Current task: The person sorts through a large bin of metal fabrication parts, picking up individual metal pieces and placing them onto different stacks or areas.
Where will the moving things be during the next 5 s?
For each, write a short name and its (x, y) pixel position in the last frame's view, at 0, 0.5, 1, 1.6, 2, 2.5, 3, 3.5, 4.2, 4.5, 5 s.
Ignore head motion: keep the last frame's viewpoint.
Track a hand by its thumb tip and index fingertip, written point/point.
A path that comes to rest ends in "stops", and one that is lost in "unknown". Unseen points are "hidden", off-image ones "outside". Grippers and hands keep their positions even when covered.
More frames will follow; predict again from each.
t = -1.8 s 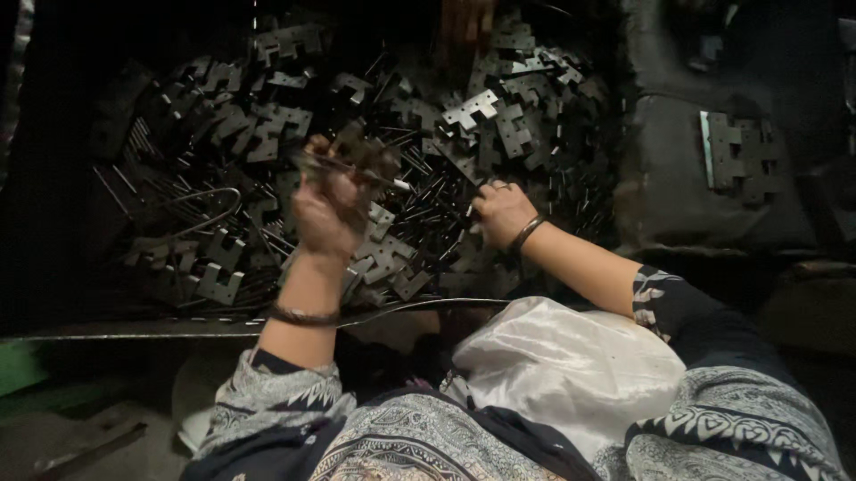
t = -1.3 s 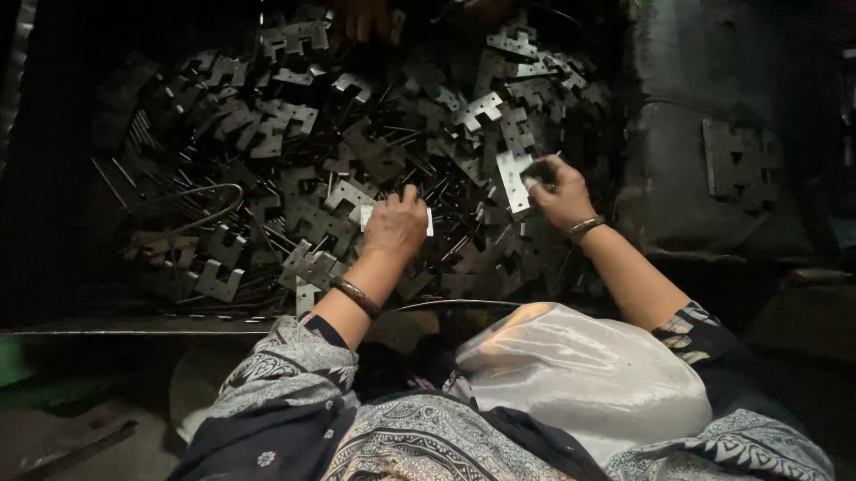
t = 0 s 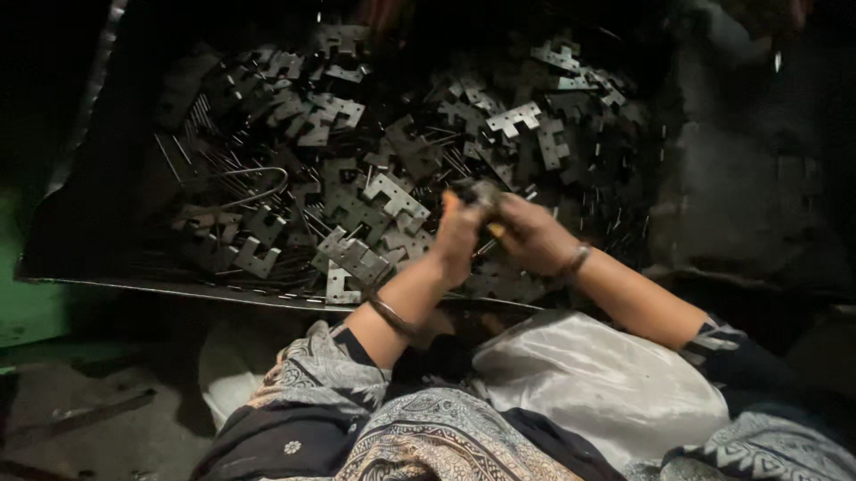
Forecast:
steel hinge leaf: (471, 203) (589, 182) (679, 156) hidden hidden hidden hidden hidden hidden hidden hidden
steel hinge leaf: (490, 203) (596, 177) (687, 152) hidden hidden hidden hidden hidden hidden hidden hidden
steel hinge leaf: hidden (387, 209) (397, 192) (458, 228) (390, 217) (403, 238) (423, 229) (709, 173) (763, 172) (763, 172) hidden
steel hinge leaf: hidden hidden hidden hidden hidden hidden hidden hidden (435, 205) (356, 160) (462, 226)
left hand: (476, 193)/(477, 193) (371, 216)/(356, 188) (374, 195)/(375, 184) (414, 192)/(449, 184) (325, 190)/(352, 174) (361, 205)/(384, 190) (385, 194)/(423, 190) (421, 209)/(423, 198) (423, 206)/(428, 205) (375, 161)/(384, 163) (433, 191)/(473, 194)
right hand: (502, 231)/(484, 204) (597, 186)/(602, 160) (681, 168)/(696, 141) (489, 176)/(491, 150) (474, 226)/(450, 212) (525, 197)/(517, 181) (480, 257)/(452, 231) (722, 158)/(725, 146) (527, 210)/(515, 190) (540, 223)/(523, 209) (515, 243)/(504, 235)

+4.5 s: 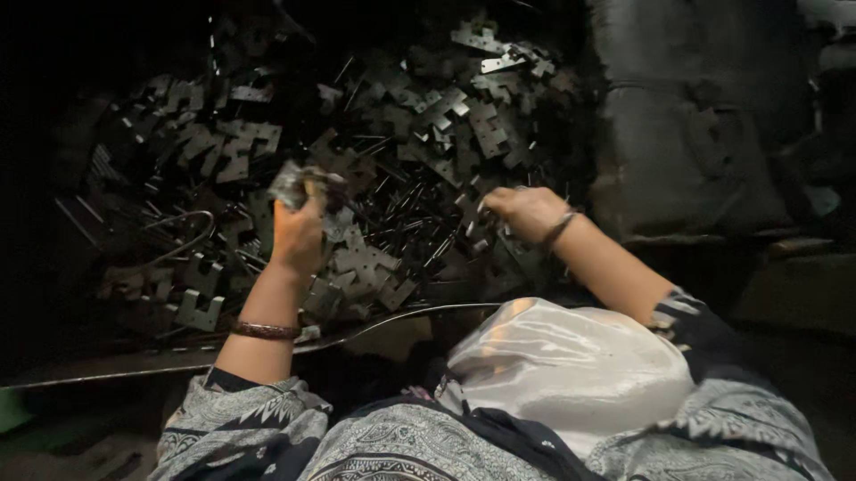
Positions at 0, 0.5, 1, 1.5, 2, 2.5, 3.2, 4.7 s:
steel hinge leaf: (305, 187) (425, 235) (536, 148) (674, 121) hidden hidden hidden hidden
steel hinge leaf: hidden hidden hidden (368, 244) (345, 165) (558, 153) hidden hidden
steel hinge leaf: hidden hidden hidden hidden hidden hidden (319, 247) (375, 184)
left hand: (324, 186)/(334, 186) (391, 205)/(431, 201) (427, 232)/(411, 190) (388, 269)/(369, 223) (341, 207)/(334, 177) (398, 246)/(399, 221) (327, 224)/(332, 210) (403, 205)/(398, 193)
right hand: (506, 218)/(487, 206) (478, 245)/(464, 240) (558, 152)/(552, 129) (618, 163)/(627, 116) (497, 223)/(480, 208) (555, 156)/(547, 137) (465, 225)/(460, 200) (499, 226)/(491, 213)

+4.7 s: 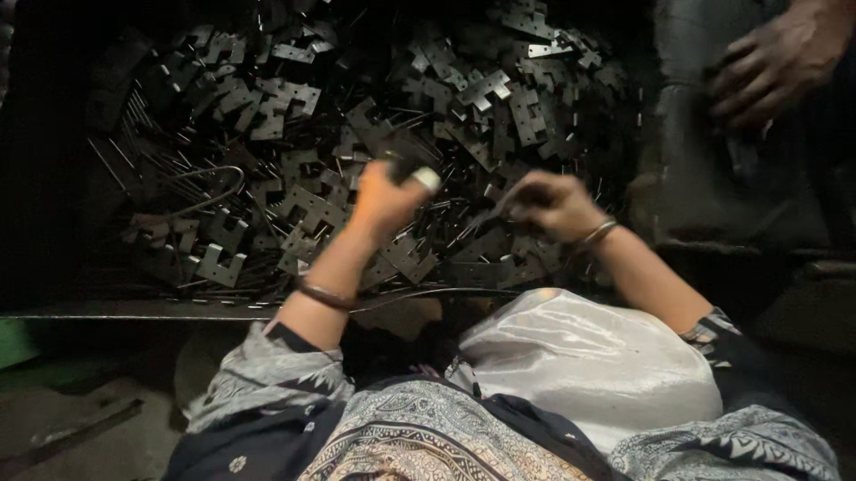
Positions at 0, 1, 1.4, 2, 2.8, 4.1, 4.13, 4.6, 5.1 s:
steel hinge leaf: (404, 158) (481, 174) (764, 146) (752, 153) hidden hidden hidden hidden hidden
steel hinge leaf: hidden hidden hidden (447, 221) (427, 212) (325, 205) (319, 203) (201, 102) (185, 92)
left hand: (423, 186)/(418, 173) (471, 208)/(474, 184) (405, 279)/(431, 259) (438, 199)/(430, 188) (417, 259)/(408, 191) (347, 216)/(345, 195) (345, 213)/(343, 193) (219, 126)/(205, 114) (196, 109)/(192, 100)
right hand: (518, 217)/(511, 203) (512, 194)/(501, 161) (784, 132)/(811, 107) (503, 211)/(483, 193) (470, 199)/(457, 178) (508, 208)/(500, 197) (508, 211)/(501, 198) (519, 250)/(499, 228) (499, 234)/(484, 213)

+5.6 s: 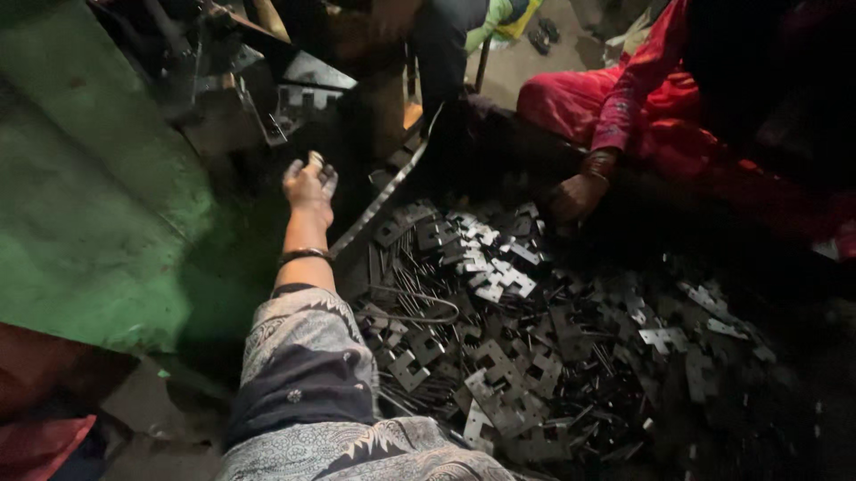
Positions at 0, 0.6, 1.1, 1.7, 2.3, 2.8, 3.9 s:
steel hinge leaf: hidden hidden hidden (631, 317) (641, 342) (567, 365) (586, 340)
left hand: (318, 155)/(305, 152) (351, 200)/(336, 189) (464, 344)/(472, 308) (486, 323)/(498, 305) (512, 326)/(509, 309) (484, 331)/(490, 316) (501, 324)/(526, 330)
right hand: (587, 409)/(580, 384) (590, 450)/(588, 427) (645, 385)/(639, 375) (595, 348)/(609, 336) (643, 373)/(639, 344) (566, 403)/(544, 369) (581, 370)/(576, 344)

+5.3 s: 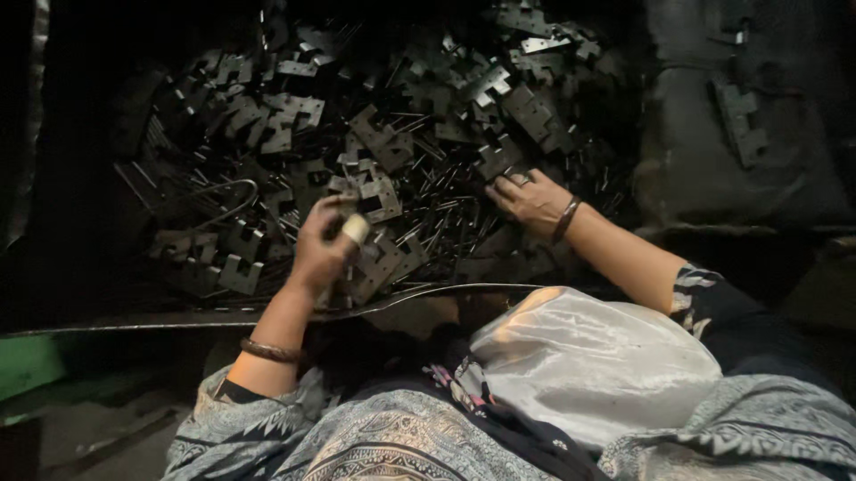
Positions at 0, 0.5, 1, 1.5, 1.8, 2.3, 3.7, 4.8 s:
steel hinge leaf: (342, 216) (427, 208) (387, 194) (485, 192) (757, 68) (755, 114) stops
steel hinge leaf: hidden hidden hidden hidden (327, 272) (362, 212) (378, 191) (566, 213)
left hand: (366, 234)/(353, 215) (418, 218)/(416, 207) (418, 191)/(422, 181) (468, 257)/(454, 213) (323, 309)/(333, 296) (330, 208)/(370, 203) (399, 196)/(399, 187) (388, 239)/(384, 222)
right hand: (514, 212)/(489, 190) (548, 151)/(539, 143) (545, 175)/(540, 148) (525, 204)/(505, 166) (736, 108)/(766, 58) (538, 193)/(538, 177) (545, 163)/(536, 158) (563, 203)/(546, 187)

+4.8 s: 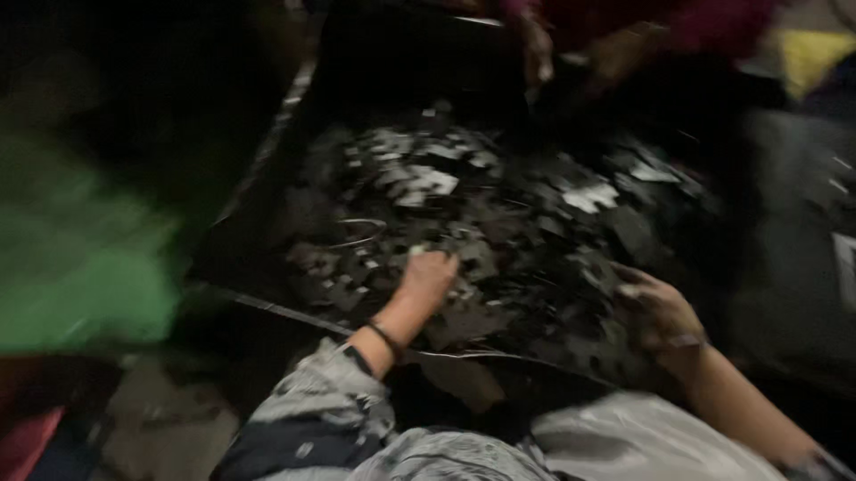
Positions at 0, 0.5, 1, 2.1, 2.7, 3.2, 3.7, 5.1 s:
steel hinge leaf: (626, 297) outside outside hidden hidden hidden hidden hidden
steel hinge leaf: hidden (463, 302) (403, 191) (519, 237) (520, 246) (616, 223) (762, 213) hidden
steel hinge leaf: hidden hidden hidden hidden hidden hidden (410, 204) (510, 257)
left hand: (443, 281)/(444, 265) (454, 291)/(470, 277) (419, 212)/(423, 184) (526, 239)/(528, 234) (516, 227)/(541, 245) (458, 282)/(462, 270) (398, 176)/(417, 172) (500, 240)/(536, 246)
right hand: (622, 288)/(606, 269) (845, 257)/outside (598, 252)/(586, 233) (629, 224)/(627, 214) (542, 273)/(529, 235) (633, 248)/(630, 220) (724, 234)/(748, 201) (536, 292)/(524, 264)

